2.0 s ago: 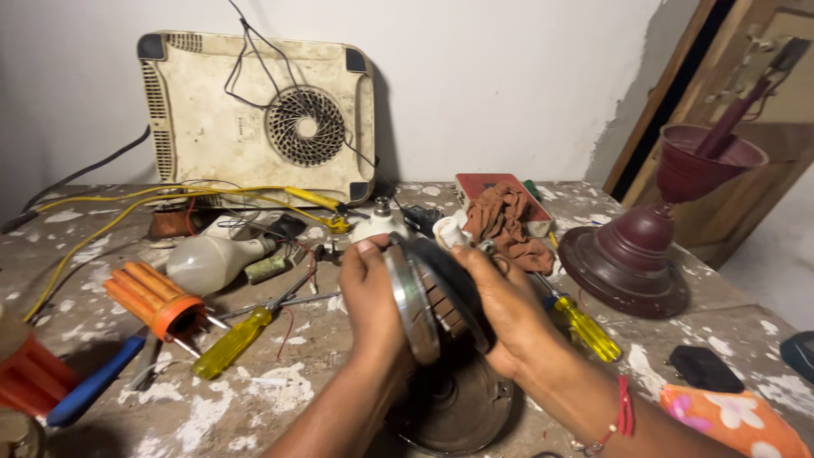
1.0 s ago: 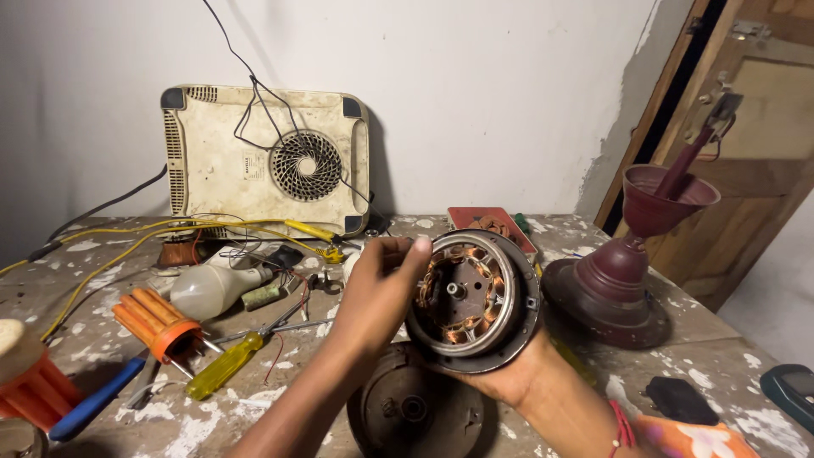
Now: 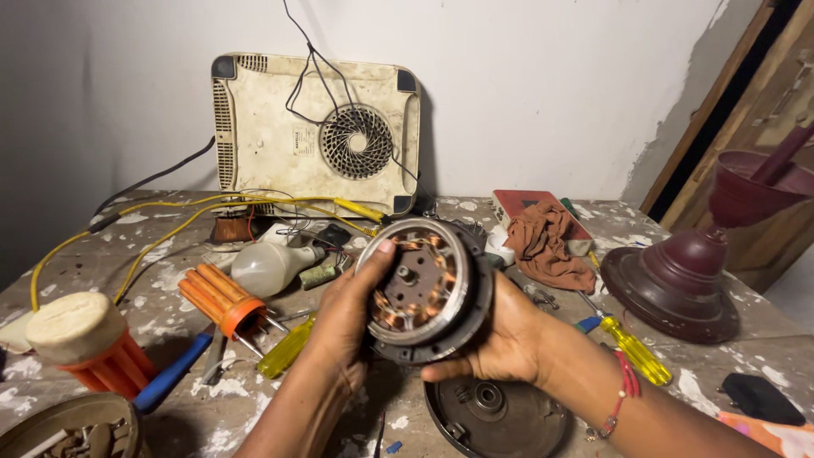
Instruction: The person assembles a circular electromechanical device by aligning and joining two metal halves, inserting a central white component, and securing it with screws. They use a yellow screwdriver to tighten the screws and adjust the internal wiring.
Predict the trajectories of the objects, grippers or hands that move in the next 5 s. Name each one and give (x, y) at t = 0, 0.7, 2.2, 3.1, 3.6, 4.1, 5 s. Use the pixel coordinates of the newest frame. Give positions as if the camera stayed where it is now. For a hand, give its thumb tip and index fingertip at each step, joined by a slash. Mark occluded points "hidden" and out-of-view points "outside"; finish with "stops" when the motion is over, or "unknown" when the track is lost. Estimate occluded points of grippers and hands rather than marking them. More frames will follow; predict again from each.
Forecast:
black motor housing half with copper-wound stator: (426, 289) (395, 289) (372, 301) (374, 304) (372, 309) stops
silver metal rotor ring: (413, 281) (389, 283) (377, 301) (378, 305) (374, 312) stops
left hand: (386, 247)/(405, 255) (358, 255)/(368, 256) (372, 279)/(327, 283) (367, 286)/(327, 271) (355, 296)/(333, 277) (328, 275)/(332, 269) (315, 271)/(332, 282)
right hand: (460, 245)/(398, 281) (457, 410)/(465, 389) (391, 316)/(385, 293) (386, 313)/(393, 295) (399, 285)/(401, 267) (392, 283)/(386, 266) (404, 308)/(422, 301)

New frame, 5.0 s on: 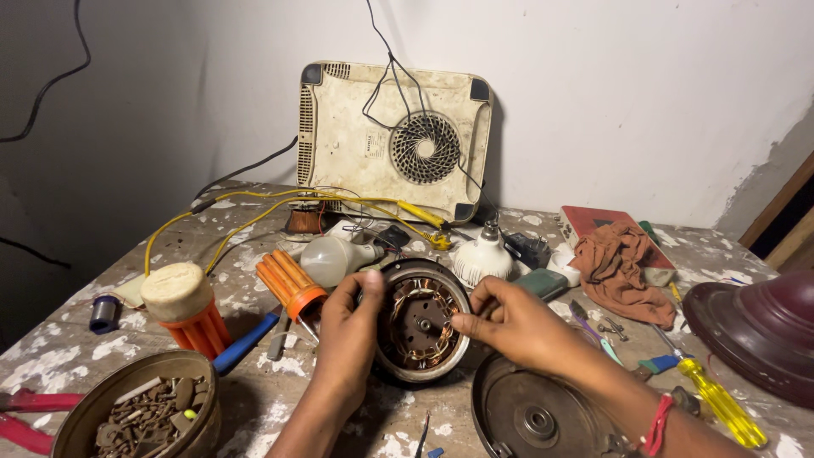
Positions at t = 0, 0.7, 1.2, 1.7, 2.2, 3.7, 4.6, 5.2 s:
black motor housing half with copper-wound stator: (420, 322) (422, 321) (422, 321) (426, 320) (431, 317) (431, 286) (436, 319) (436, 319)
silver metal rotor ring: (422, 324) (425, 323) (423, 323) (428, 323) (434, 320) (524, 336) (555, 375) (553, 403)
left hand: (374, 276)/(389, 288) (368, 280)/(392, 276) (370, 279)/(392, 277) (376, 278)/(371, 266) (405, 292)/(394, 276) (455, 311)/(458, 295) (505, 333)/(500, 321) (494, 367)/(489, 353)
right hand: (458, 324)/(477, 319) (462, 303)/(471, 297) (456, 315)/(457, 302) (461, 304)/(457, 291) (466, 300)/(466, 288) (572, 315)/(576, 298) (602, 365)/(590, 343) (592, 374)/(581, 354)

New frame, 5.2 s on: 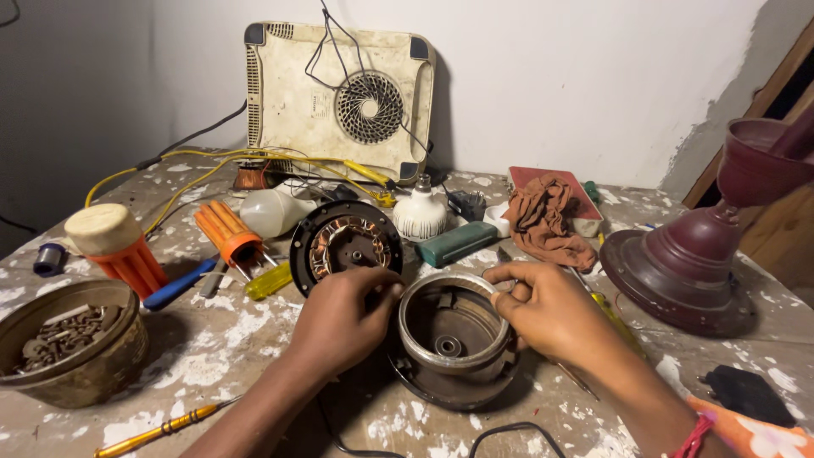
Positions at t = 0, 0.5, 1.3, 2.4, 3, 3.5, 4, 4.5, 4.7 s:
silver metal rotor ring: (455, 323) (459, 280) (450, 277) (458, 321) (448, 342) stops
left hand: (398, 291)/(398, 280) (408, 282)/(404, 248) (413, 259)/(428, 284) (425, 283)/(411, 318) (415, 306)/(395, 307) (401, 295)/(382, 294) (409, 320)/(382, 319) (412, 318)/(396, 309) (412, 315)/(398, 306)
right hand: (492, 297)/(490, 284) (506, 272)/(495, 288) (475, 267)/(479, 274) (497, 309)/(510, 301) (490, 331)/(503, 324) (489, 326)/(502, 320) (478, 319)/(505, 322) (478, 317)/(505, 319) (484, 321)/(512, 329)

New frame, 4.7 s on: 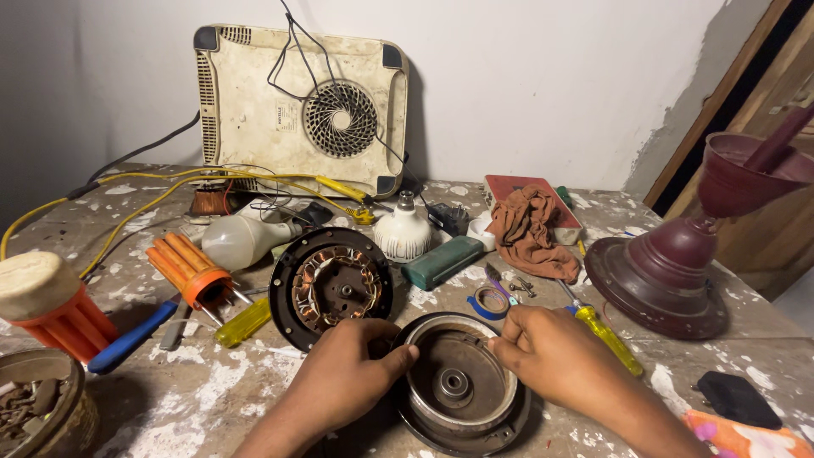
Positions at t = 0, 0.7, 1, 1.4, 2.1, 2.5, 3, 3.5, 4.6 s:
silver metal rotor ring: (460, 373) (462, 375) (463, 375) (462, 375) (466, 380) (470, 382) (467, 380) (471, 389) (473, 388)
left hand: (416, 350)/(397, 338) (418, 343)/(395, 333) (420, 341)/(394, 337) (415, 343)/(399, 331) (400, 341)/(397, 343) (403, 340)/(402, 340) (401, 339)/(397, 335) (408, 342)/(408, 340) (409, 341)/(409, 343)
right hand: (488, 347)/(516, 353) (491, 345)/(513, 339) (489, 341)/(496, 339) (491, 338)/(492, 340) (479, 341)/(491, 349) (482, 348)/(494, 345) (485, 342)/(490, 341) (467, 333)/(474, 334) (468, 338)/(470, 337)

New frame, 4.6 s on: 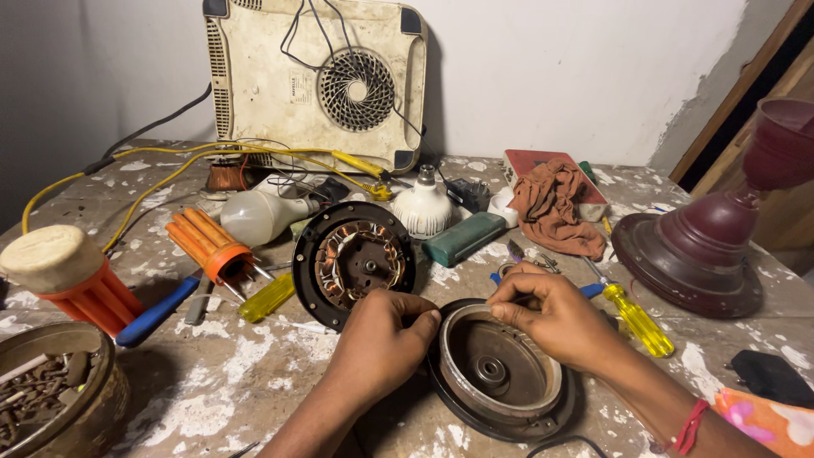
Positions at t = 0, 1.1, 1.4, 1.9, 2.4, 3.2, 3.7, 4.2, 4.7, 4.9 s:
black motor housing half with copper-wound stator: (355, 263) (355, 263) (355, 263) (355, 263) (358, 266) (359, 264) (337, 272) (338, 273) (341, 273) (345, 274)
silver metal rotor ring: (500, 363) (496, 355) (486, 362) (486, 355) (484, 352) (470, 330) stops
left hand: (435, 316)/(434, 318) (439, 314)/(433, 300) (433, 312)/(429, 296) (433, 315)/(418, 297) (313, 239)/(286, 223) (304, 227)/(302, 227) (283, 233)/(291, 242) (304, 248)/(290, 235) (336, 276)/(296, 231) (337, 278)/(299, 229)
right hand: (493, 313)/(494, 313) (508, 308)/(505, 290) (501, 319)/(496, 296) (499, 310)/(502, 304) (494, 300)/(506, 297) (357, 214)/(359, 187) (346, 217)/(337, 197) (349, 222)/(338, 198) (356, 224)/(356, 213) (368, 203)/(378, 225)

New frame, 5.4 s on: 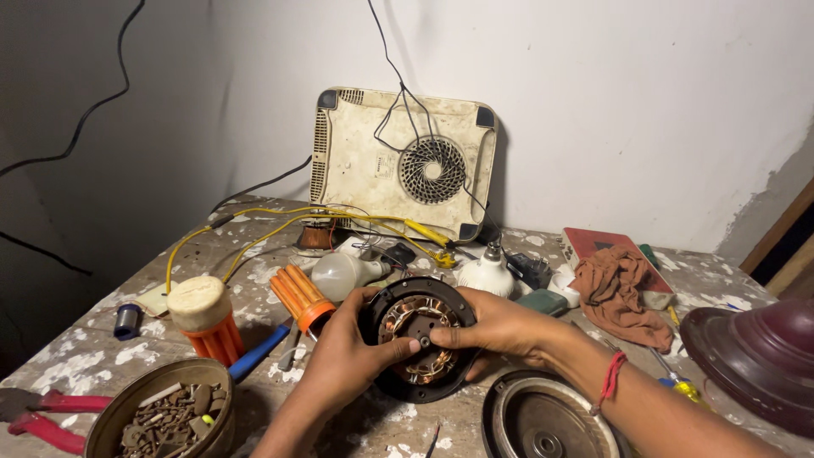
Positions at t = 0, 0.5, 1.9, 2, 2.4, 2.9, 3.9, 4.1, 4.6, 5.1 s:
black motor housing half with copper-wound stator: (420, 340) (464, 320) (561, 397) (562, 394) (563, 393) (534, 353) (490, 322) (487, 321) (493, 328) (498, 332)
left hand: (417, 346)/(388, 294) (462, 341)/(426, 274) (534, 433)/(500, 350) (534, 436)/(498, 357) (530, 437)/(501, 357) (514, 396)/(500, 333) (485, 348)/(470, 320) (480, 347)/(467, 319) (487, 355)/(475, 331) (491, 359)/(479, 334)
right hand: (432, 333)/(428, 306) (483, 327)/(474, 283) (577, 445)/(602, 375) (581, 444)/(600, 371) (578, 442)/(601, 374) (567, 397)/(581, 311) (555, 446)/(570, 428) (540, 444)/(528, 410) outside/(551, 437) outside/(551, 441)

